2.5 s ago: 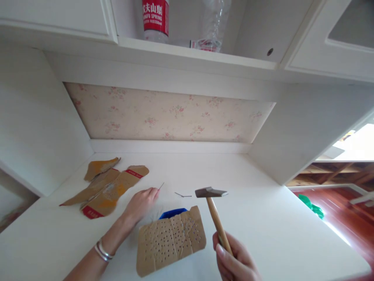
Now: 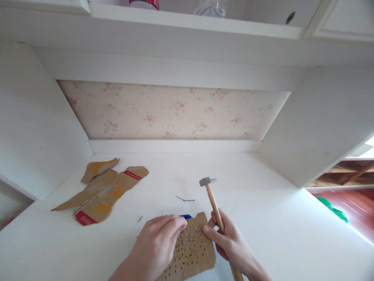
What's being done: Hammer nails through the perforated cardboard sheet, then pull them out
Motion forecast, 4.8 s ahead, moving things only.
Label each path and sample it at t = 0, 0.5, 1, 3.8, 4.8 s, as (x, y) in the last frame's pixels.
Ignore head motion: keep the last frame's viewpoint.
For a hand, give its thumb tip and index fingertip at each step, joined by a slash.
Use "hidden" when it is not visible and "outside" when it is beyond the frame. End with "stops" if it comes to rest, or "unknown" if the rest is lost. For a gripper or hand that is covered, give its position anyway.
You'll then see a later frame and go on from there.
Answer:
wooden-handled hammer: (217, 215) (226, 216) (220, 219) (231, 231) (252, 230)
perforated cardboard sheet: (182, 251) (187, 250) (187, 252) (190, 251) (200, 245)
left hand: (182, 224)/(189, 229) (187, 222)/(192, 226) (182, 222)/(188, 225) (187, 231)/(193, 236) (208, 221)/(209, 229)
right hand: (205, 222)/(213, 226) (212, 220)/(218, 223) (208, 222)/(214, 224) (218, 239)/(223, 249) (237, 231)/(239, 236)

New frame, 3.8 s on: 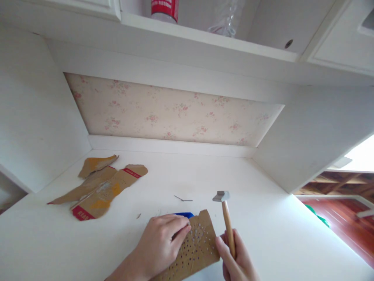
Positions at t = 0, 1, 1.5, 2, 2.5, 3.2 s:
wooden-handled hammer: (228, 228) (248, 227) (240, 229) (242, 230) (236, 232) (235, 232)
perforated cardboard sheet: (187, 249) (201, 244) (197, 245) (195, 245) stops
left hand: (189, 226)/(194, 231) (209, 217)/(209, 225) (204, 217)/(206, 224) (200, 218)/(203, 223) (202, 221)/(203, 229) (200, 222)/(202, 229)
right hand: (216, 235)/(220, 245) (234, 227)/(235, 233) (229, 228)/(229, 234) (229, 229)/(230, 236) (224, 230)/(229, 240) (226, 229)/(229, 242)

